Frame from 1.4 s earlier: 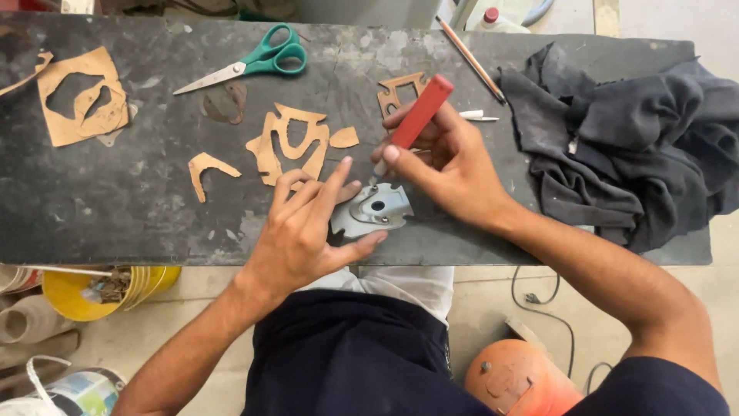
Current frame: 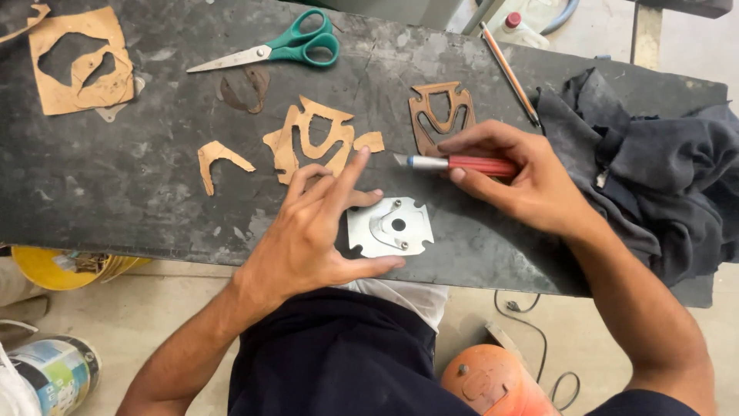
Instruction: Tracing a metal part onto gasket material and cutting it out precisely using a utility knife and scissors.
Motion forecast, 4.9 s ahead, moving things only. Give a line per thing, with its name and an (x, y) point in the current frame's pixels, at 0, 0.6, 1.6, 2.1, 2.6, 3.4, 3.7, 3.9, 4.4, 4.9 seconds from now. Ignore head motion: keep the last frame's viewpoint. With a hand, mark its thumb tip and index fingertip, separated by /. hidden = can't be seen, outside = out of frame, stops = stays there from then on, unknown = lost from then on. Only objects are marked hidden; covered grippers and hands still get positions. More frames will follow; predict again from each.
red-handled utility knife: (457, 164) (439, 204) (404, 218) (409, 220) (409, 217) (404, 224) stops
left hand: (403, 267)/(364, 152) (405, 262)/(372, 163) (405, 264)/(372, 166) (405, 264)/(372, 166) (404, 264)/(372, 166) (400, 261)/(383, 167) stops
right hand: (452, 176)/(441, 151) (439, 218)/(425, 204) (426, 221)/(412, 213) (428, 220)/(417, 218) (430, 218)/(417, 216) (423, 229)/(413, 221) (421, 230)/(413, 223) stops

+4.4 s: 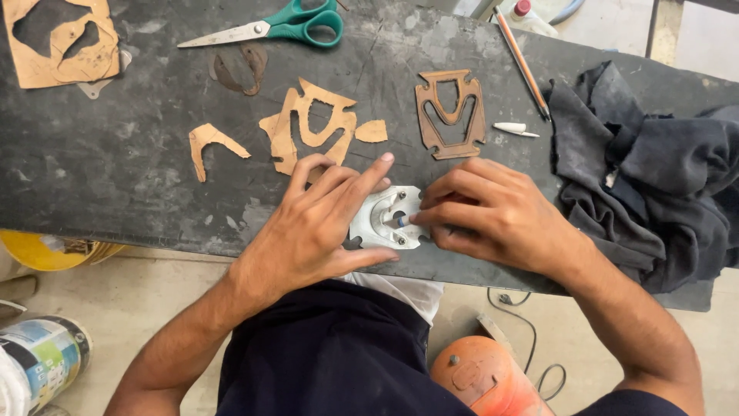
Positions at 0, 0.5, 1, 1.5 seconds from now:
red-handled utility knife: (408, 220) (407, 225) (411, 217) (445, 167)
right hand: (423, 226)/(416, 217) (424, 231)/(415, 218) (424, 229)/(421, 218) (456, 172)/(456, 170)

